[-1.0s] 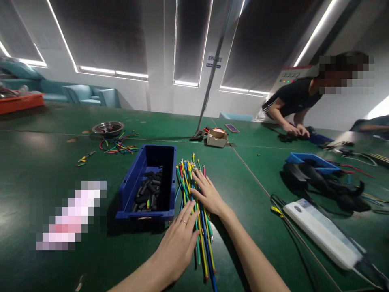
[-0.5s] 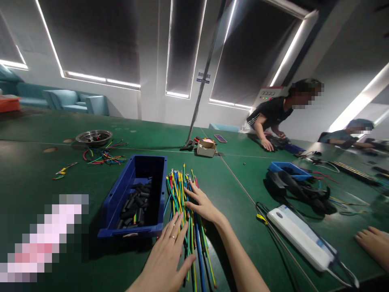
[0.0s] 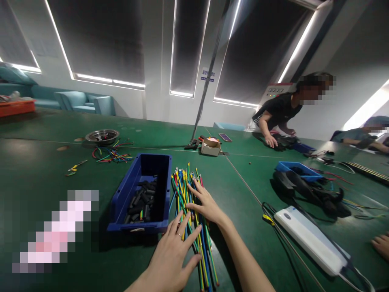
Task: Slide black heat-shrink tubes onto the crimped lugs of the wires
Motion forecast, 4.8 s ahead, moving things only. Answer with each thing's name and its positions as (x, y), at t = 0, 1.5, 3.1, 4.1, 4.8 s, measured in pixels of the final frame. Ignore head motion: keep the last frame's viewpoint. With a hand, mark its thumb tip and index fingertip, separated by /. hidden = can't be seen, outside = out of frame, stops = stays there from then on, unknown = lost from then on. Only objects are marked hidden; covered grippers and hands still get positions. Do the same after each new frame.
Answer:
left hand: (196, 256)/(202, 227) (183, 251)/(197, 228) (192, 248)/(195, 227) (192, 245)/(194, 224) (194, 242)/(194, 227)
right hand: (190, 203)/(189, 191) (190, 201)/(190, 191) (193, 199)/(193, 189) (197, 194)/(197, 185) (197, 195)/(198, 186)

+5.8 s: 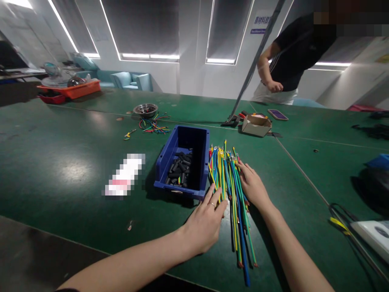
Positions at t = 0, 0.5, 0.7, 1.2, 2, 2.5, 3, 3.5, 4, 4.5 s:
bundle of coloured wires: (232, 197) (232, 197) (225, 196) (215, 191) stops
red wire with lug: (243, 174) (242, 178) (235, 175) (231, 174) (232, 174) (235, 177) (238, 180) (248, 181) (243, 183) (239, 184)
black heat-shrink tube: hidden hidden hidden hidden hidden hidden (189, 154) (207, 169) (207, 174) (209, 175)
left hand: (219, 218)/(229, 202) (226, 218)/(229, 199) (224, 227)/(236, 209) (198, 163)/(199, 159) unknown

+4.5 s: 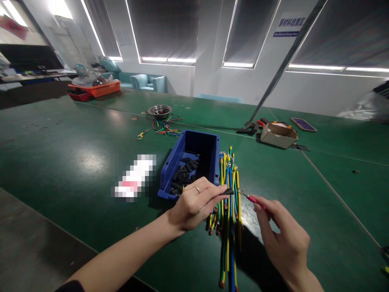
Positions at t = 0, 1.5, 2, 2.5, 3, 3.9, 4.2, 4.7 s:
red wire with lug: (265, 208) (265, 214) (267, 217) (266, 216) (260, 220) (265, 212) (264, 210) (261, 208)
black heat-shrink tube: (227, 192) (234, 203) (235, 209) (235, 207) (236, 213) (239, 203) (241, 201) (238, 199)
left hand: (224, 198)/(231, 188) (227, 208)/(236, 200) (231, 211)/(239, 206) (231, 210)/(240, 204) (237, 216)/(241, 207) (232, 205)/(238, 192) (229, 198)/(233, 194) (229, 198)/(234, 194)
right hand: (256, 210)/(252, 199) (256, 215)/(253, 210) (258, 217)/(254, 214) (256, 216)/(252, 213) (254, 218)/(249, 218) (251, 213)/(250, 205) (256, 213)/(253, 205) (256, 213)/(251, 203)

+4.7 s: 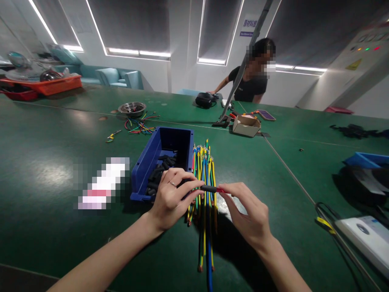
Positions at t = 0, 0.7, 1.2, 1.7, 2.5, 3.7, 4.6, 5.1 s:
left hand: (200, 188)/(204, 184) (203, 195)/(208, 189) (205, 198)/(209, 191) (204, 195)/(206, 191) (202, 192)/(203, 197) (201, 193)/(206, 191) (201, 193)/(204, 191) (202, 194)/(203, 193)

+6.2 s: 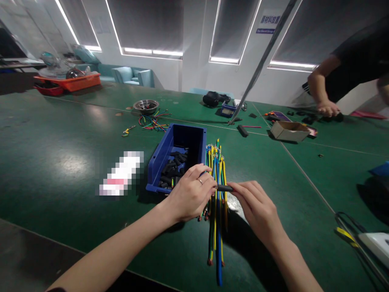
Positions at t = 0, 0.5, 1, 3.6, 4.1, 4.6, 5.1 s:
red wire with lug: (238, 191) (239, 191) (263, 185) (303, 186) stops
black heat-shrink tube: (224, 188) (224, 188) (250, 175) (294, 173) stops
left hand: (213, 189)/(216, 188) (213, 189)/(216, 189) (188, 167)/(198, 159) (191, 176)/(190, 168) (191, 177)/(190, 168) (164, 178)/(169, 173) (96, 205)/(107, 192)
right hand: (235, 195)/(226, 185) (238, 195)/(231, 185) (254, 182)/(258, 176) unknown

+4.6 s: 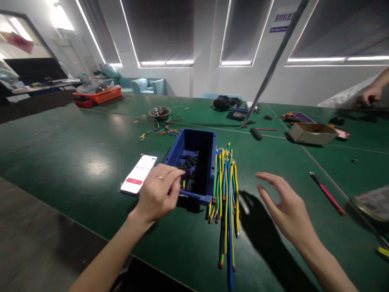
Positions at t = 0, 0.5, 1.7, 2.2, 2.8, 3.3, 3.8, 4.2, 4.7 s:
left hand: (175, 178)/(180, 174) (117, 200)/(126, 190) (145, 192)/(131, 173) (129, 202)/(125, 191) (122, 187)/(125, 178) (123, 185)/(127, 176) (132, 177)/(132, 169) (121, 186)/(125, 177) (124, 194)/(131, 187)
right hand: (259, 190)/(261, 180) (254, 188)/(256, 180) (242, 181)/(243, 172) stops

